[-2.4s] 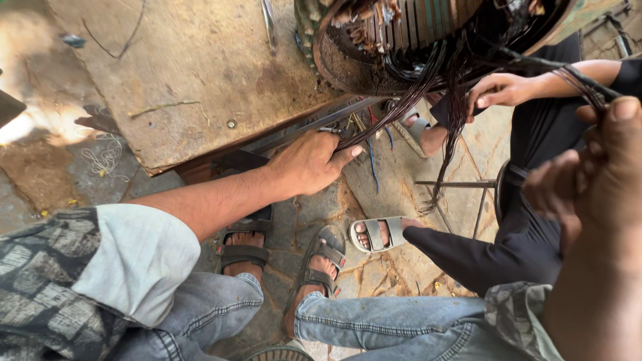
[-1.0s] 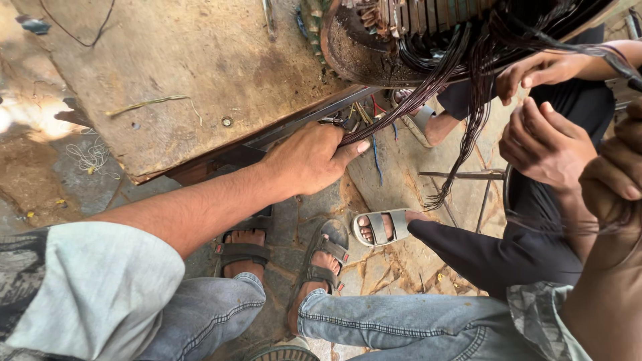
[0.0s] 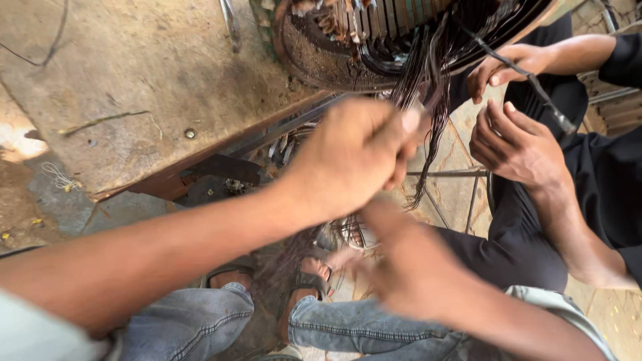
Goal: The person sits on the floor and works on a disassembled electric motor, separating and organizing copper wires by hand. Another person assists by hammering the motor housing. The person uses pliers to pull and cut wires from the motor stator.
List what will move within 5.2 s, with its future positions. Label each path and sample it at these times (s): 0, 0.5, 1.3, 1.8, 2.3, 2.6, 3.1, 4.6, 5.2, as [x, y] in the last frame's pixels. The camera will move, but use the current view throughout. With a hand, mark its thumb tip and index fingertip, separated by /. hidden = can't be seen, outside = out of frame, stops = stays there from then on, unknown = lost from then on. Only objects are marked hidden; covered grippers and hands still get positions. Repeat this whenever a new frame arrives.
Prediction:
bundle of dark copper wires: [401, 110] [364, 159] [363, 160] [344, 163] [411, 153] [369, 169] [378, 168] [374, 170] [373, 165]
left hand: [416, 113]/[402, 160] [343, 11]/[350, 29] [283, 38]/[294, 43] [318, 104]/[327, 70] [367, 213]/[396, 197] [357, 212]/[356, 178] [351, 246]/[364, 230] [358, 252]/[353, 243] [349, 218]/[340, 233]
right hand: [358, 248]/[366, 193] [540, 128]/[517, 125] [574, 147]/[541, 135] [540, 109]/[535, 92] [411, 277]/[405, 235] [378, 280]/[363, 274] [407, 278]/[402, 267] [383, 274]/[385, 257] [389, 271]/[384, 255]

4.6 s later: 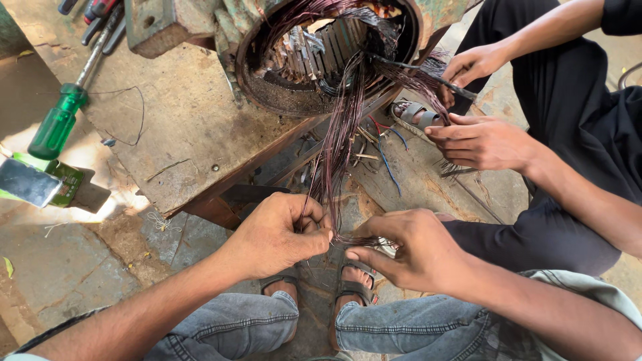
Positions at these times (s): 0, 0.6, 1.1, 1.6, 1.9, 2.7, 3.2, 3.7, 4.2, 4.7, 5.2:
bundle of dark copper wires: [329, 175] [324, 172] [325, 172] [323, 172] [326, 172] [324, 175] [324, 172] [321, 171] [322, 171] [323, 172] [318, 167]
left hand: [329, 242]/[326, 237] [314, 216]/[313, 231] [327, 222]/[325, 226] [324, 221]/[321, 228] [320, 220]/[319, 228] [317, 216]/[319, 226] [318, 221]/[317, 225] [316, 221]/[323, 225] [324, 223]/[329, 229] [317, 225]/[321, 226] [290, 180]/[294, 221]
right hand: [355, 258]/[358, 245] [356, 254]/[354, 242] [355, 256]/[354, 246] [354, 256]/[348, 243] [354, 252]/[345, 242] [356, 247]/[346, 245] [351, 248]/[342, 244] [350, 245]/[337, 248] [352, 245]/[343, 257] [348, 259]/[336, 249] [350, 261]/[344, 247]

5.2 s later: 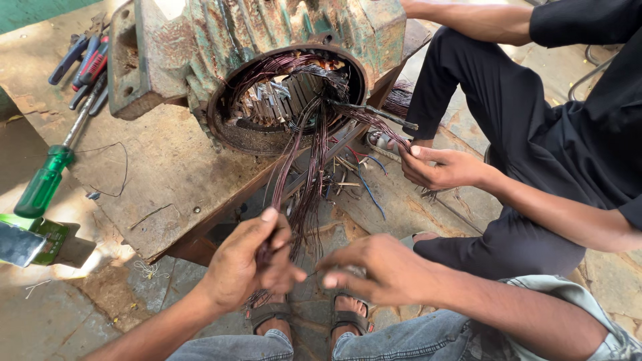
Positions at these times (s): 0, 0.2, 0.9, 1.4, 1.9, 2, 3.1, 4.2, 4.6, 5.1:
bundle of dark copper wires: [293, 196] [309, 189] [310, 203] [310, 202] [312, 194] [320, 193] [267, 169] [263, 19] [251, 24] [253, 4]
left hand: [268, 211]/[276, 248] [292, 227]/[288, 265] [372, 305]/[360, 322] [356, 312]/[362, 298] [327, 233]/[309, 206] [334, 222]/[328, 217] [244, 130]/[278, 151] outside [301, 8]/outside outside
right hand: [331, 282]/[326, 269] [338, 245]/[332, 236] [323, 249]/[313, 263] [350, 239]/[342, 248] [358, 236]/[354, 237] [349, 246]/[351, 246] [320, 163]/[324, 178] [328, 129]/[305, 132] [336, 137]/[312, 145] [333, 124]/[311, 151]

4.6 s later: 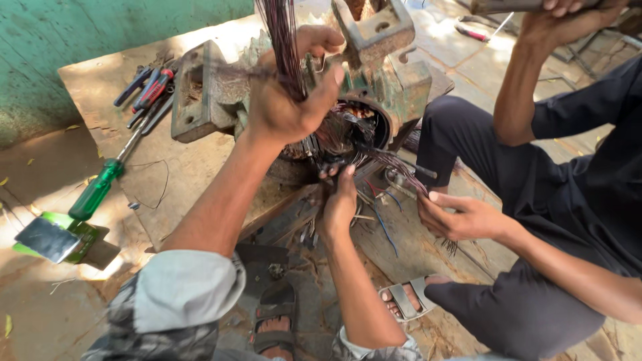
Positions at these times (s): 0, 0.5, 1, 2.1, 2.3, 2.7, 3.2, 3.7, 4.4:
bundle of dark copper wires: [289, 70] [291, 52] [285, 55] [286, 58] [288, 62] [280, 66] [252, 80] [322, 225] [341, 220]
left hand: [336, 68]/[336, 39] [317, 40]/[318, 38] [319, 48]/[330, 40] [318, 55]/[333, 41] [317, 63]/[332, 52] [310, 63]/[324, 53] [291, 101]/[307, 80] [333, 265]/[356, 251] [342, 272]/[344, 265]
right hand: [354, 167]/[331, 173] [352, 155]/[330, 178] [353, 162]/[327, 174] [381, 176]/[355, 191] [378, 195]/[345, 204] [379, 202]/[360, 226] [360, 203]/[355, 226] [355, 266]/[347, 271] [355, 306]/[352, 301]

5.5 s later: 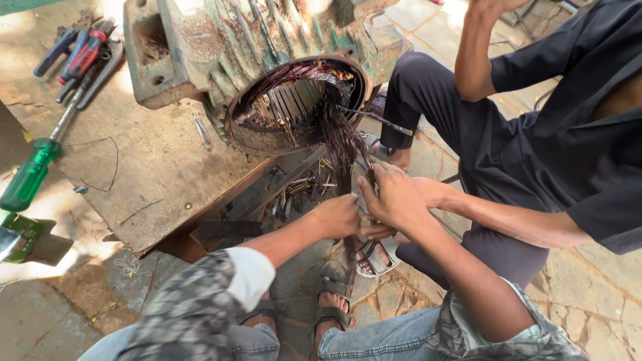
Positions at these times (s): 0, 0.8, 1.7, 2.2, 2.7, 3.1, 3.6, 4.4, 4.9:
green finned electric motor housing: [281, 58] [281, 58] [290, 57] [299, 51] outside [235, 16] [274, 45] [204, 38] [259, 39]
bundle of dark copper wires: [343, 175] [314, 198] [133, 154] [116, 164] [225, 161] [136, 117] [63, 110] [52, 1] [52, 1]
left hand: [352, 225]/[352, 224] [348, 169]/[334, 184] [196, 162]/[185, 159] [185, 151]/[172, 158] [258, 132]/[246, 143] [197, 115]/[183, 118] [143, 121]/[133, 112] outside outside
right hand: [356, 180]/[371, 174] [297, 201]/[295, 195] [308, 120]/[330, 88] [254, 124]/[272, 92] outside outside [234, 101]/[258, 72] [307, 67]/[316, 30] [351, 74]/[362, 63]

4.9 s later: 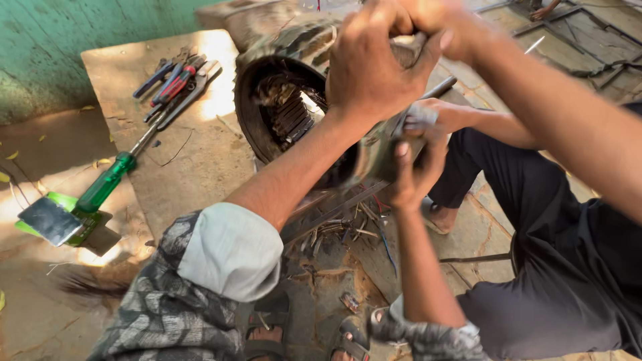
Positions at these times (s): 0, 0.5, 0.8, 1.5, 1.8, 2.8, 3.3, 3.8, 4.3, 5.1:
green finned electric motor housing: [321, 105] [316, 92] [285, 79] [293, 88] [310, 98] [328, 115] [318, 93] [326, 106] [317, 105] [285, 95]
bundle of dark copper wires: [178, 74] [178, 74] [178, 74] [178, 74] [178, 74] [178, 74] [178, 74] [178, 74] [223, 207] [221, 196]
left hand: [446, 37]/[401, 36] [269, 61]/[275, 58] [176, 90]/[193, 90] [343, 138]/[332, 131] [398, 194]/[381, 184] [297, 169]/[291, 152] [341, 176]/[329, 165] [257, 155]/[241, 132] [242, 211]/[227, 206] [243, 199]/[215, 213]
right hand: [395, 142]/[407, 131] [291, 195]/[296, 178] [297, 144]/[308, 96] [384, 114]/[369, 90] [394, 141]/[380, 122] [382, 194]/[367, 159] [399, 169]/[394, 145] [419, 155]/[409, 140] [407, 171]/[398, 152] [318, 123]/[325, 126]

